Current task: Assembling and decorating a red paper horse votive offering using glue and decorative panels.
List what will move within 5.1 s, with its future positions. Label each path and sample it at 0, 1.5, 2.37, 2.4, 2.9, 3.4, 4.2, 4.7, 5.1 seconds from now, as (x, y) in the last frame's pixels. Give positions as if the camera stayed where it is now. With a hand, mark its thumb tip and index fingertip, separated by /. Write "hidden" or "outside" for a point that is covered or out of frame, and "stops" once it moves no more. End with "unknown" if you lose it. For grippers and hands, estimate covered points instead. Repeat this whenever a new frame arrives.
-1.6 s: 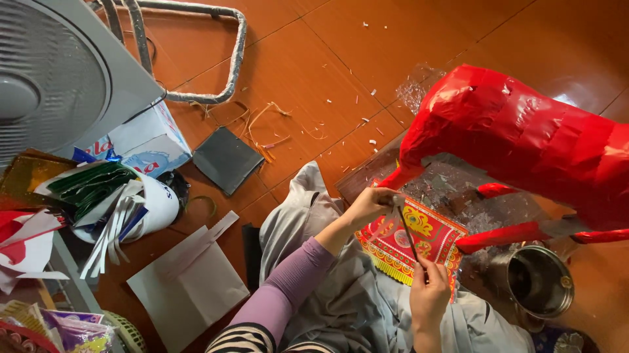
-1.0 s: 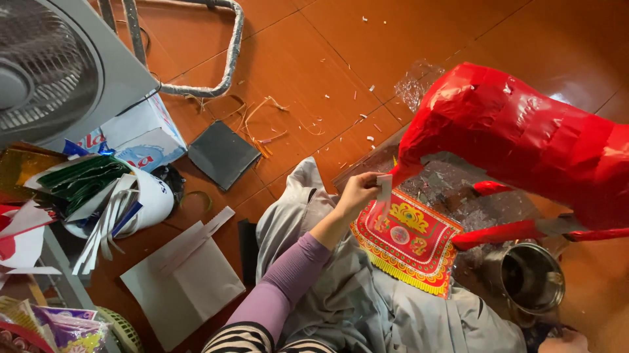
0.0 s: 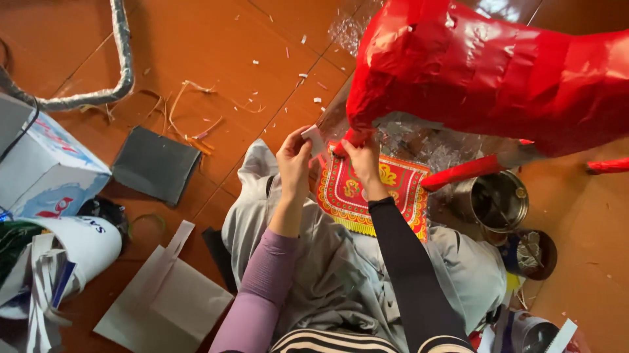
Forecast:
red paper horse: (482, 78) (598, 131) (578, 122) (579, 115) (489, 118) (421, 114) (448, 95) stops
left hand: (310, 139)/(310, 127) (501, 160)/(532, 131) (380, 149)/(395, 119) (373, 156)/(387, 127) (358, 168)/(358, 147) (347, 155)/(341, 146) (317, 148)/(306, 144) (304, 164)/(298, 159) (313, 167)/(308, 160)
right hand: (343, 140)/(349, 135) (405, 217)/(405, 201) (401, 198)/(400, 185) (400, 195)/(400, 182) (479, 186)/(506, 191) (452, 171)/(467, 166) (546, 334)/(542, 336) (526, 332)/(530, 323) (551, 329)/(567, 333)

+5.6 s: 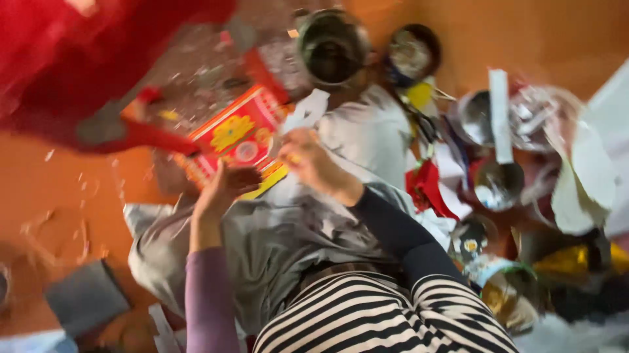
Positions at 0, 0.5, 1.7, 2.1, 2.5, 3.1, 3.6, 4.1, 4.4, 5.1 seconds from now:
red and yellow fringed saddle panel: (239, 143) (239, 143) (239, 143) (239, 143) (239, 143) (239, 143) (239, 125) (248, 121) (250, 123) (259, 165)
grey paper cutout: (305, 114) (219, 159) (249, 151) (235, 142) (239, 151) (229, 136) (242, 122) (253, 120) (252, 119) (257, 160)
left hand: (219, 161)/(249, 169) (225, 160)/(228, 157) (255, 155)/(241, 133) (243, 146)/(225, 126) (238, 138)/(211, 119) (234, 161)/(209, 135) (221, 162)/(204, 154) (209, 152)/(191, 147) (196, 144)/(187, 143) (209, 139)/(208, 141)
right hand: (286, 164)/(286, 158) (237, 188)/(227, 164) (273, 170)/(268, 149) (255, 183)/(244, 164) (256, 193)/(242, 171) (253, 183)/(250, 169) (261, 168)/(254, 156) (266, 160)/(262, 156) (260, 158)/(259, 155) (255, 209)/(239, 200)

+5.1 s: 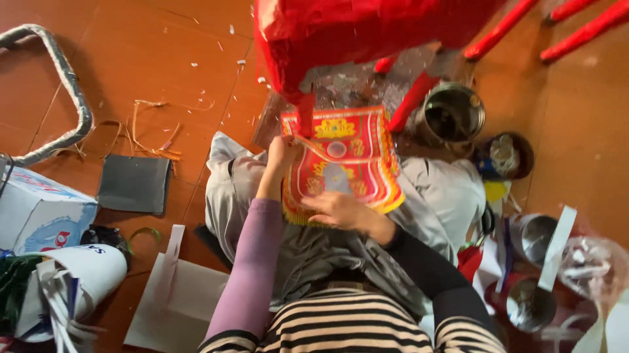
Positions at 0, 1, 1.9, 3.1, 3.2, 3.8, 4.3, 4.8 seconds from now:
red and yellow fringed saddle panel: (339, 183) (350, 101) (361, 87) (350, 91) (350, 91) (334, 98) (344, 87) (368, 81)
grey paper cutout: (337, 179) (354, 104) (354, 101) (358, 97) stops
left hand: (303, 144)/(301, 146) (258, 82)/(254, 88) (384, 22)/outside (336, 18)/outside (298, 59)/(289, 26) (302, 101)/(269, 68) (282, 92)/(265, 60) (280, 118)/(277, 113)
right hand: (316, 215)/(309, 199) (452, 67)/(444, 77) (468, 49)/(463, 53) (501, 32)/(520, 4) (467, 44)/(467, 33) (299, 56)/outside (305, 51)/outside (452, 75)/(453, 79)

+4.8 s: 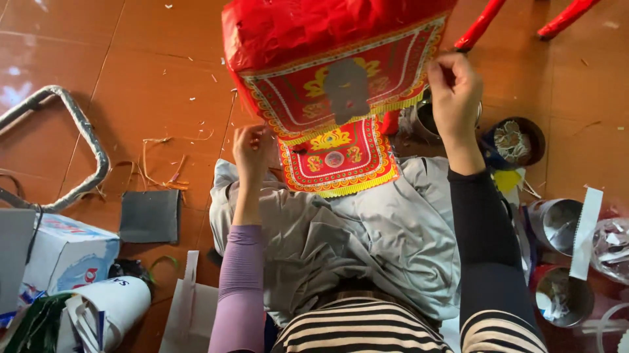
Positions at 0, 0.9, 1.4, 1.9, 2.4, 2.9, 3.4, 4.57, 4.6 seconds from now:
red and yellow fringed saddle panel: (344, 83) (348, 98) (344, 92) (337, 95) (337, 94) (334, 95) (346, 103) stops
left hand: (265, 130)/(262, 126) (259, 116)/(256, 116) (253, 107)/(247, 106) (240, 83)/(231, 80) (238, 75)/(227, 74) (233, 77)/(222, 72) (284, 149)/(274, 134) (267, 154)/(266, 149) (267, 155)/(266, 149)
right hand: (428, 66)/(430, 70) (421, 81)/(427, 73) (425, 76)/(430, 69) (420, 39)/(454, 3) (410, 36)/outside (445, 26)/outside (359, 103)/(355, 77) (527, 237)/(535, 245) (538, 250)/(544, 259)

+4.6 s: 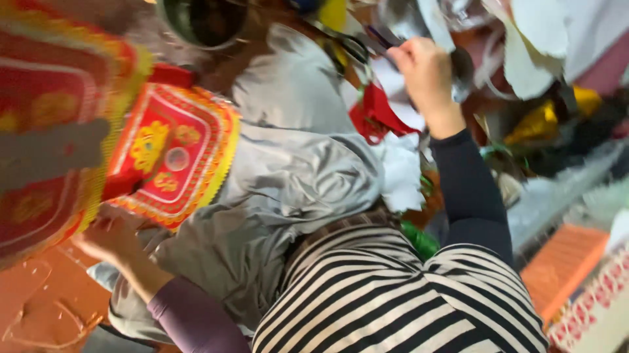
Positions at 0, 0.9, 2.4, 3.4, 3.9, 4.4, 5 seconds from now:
thin glue stick: hidden hidden hidden (198, 139) (173, 121) (169, 137) (206, 173)
pink ornament cutout with white back: (401, 175) (402, 171) (199, 141) (188, 131) (186, 135) (175, 137) (181, 133)
left hand: (101, 207)/(92, 204) (129, 196)/(119, 194) (190, 150)/(184, 151) (198, 142)/(175, 135) (192, 151)/(172, 138) (188, 155)/(159, 148) (185, 156)/(155, 149)
right hand: (389, 52)/(399, 55) (410, 138)/(417, 133) outside (230, 133)/(210, 130) (206, 130)/(183, 125) (206, 141)/(195, 137) (242, 169)/(227, 171)

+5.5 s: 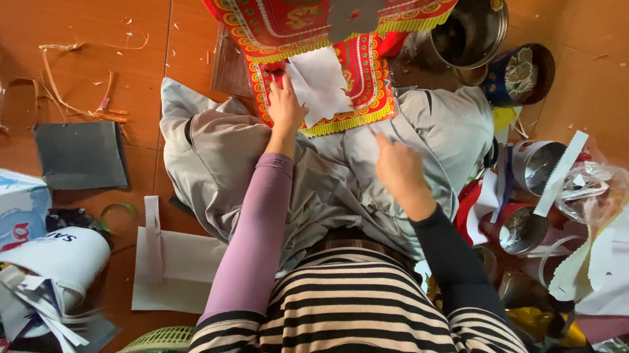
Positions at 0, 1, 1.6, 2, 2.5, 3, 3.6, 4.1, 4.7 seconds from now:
thin glue stick: (370, 126) (356, 96) (343, 67) (341, 108) hidden hidden hidden hidden hidden
pink ornament cutout with white back: (318, 85) (321, 79) (321, 81) (320, 77) (317, 78) (324, 69) (331, 65) (357, 79) outside
left hand: (307, 111)/(287, 74) (309, 108)/(288, 72) (310, 107)/(289, 72) (309, 104)/(288, 71) (306, 106)/(287, 72) (310, 94)/(298, 70) (315, 77)/(316, 70) (321, 97)/(324, 85) unknown
right hand: (383, 150)/(379, 140) (372, 120)/(368, 112) (361, 90)/(357, 81) (368, 117)/(360, 107) (380, 140)/(377, 137) (499, 80)/(505, 70) (373, 99)/(378, 70) (381, 88)/(383, 86) outside

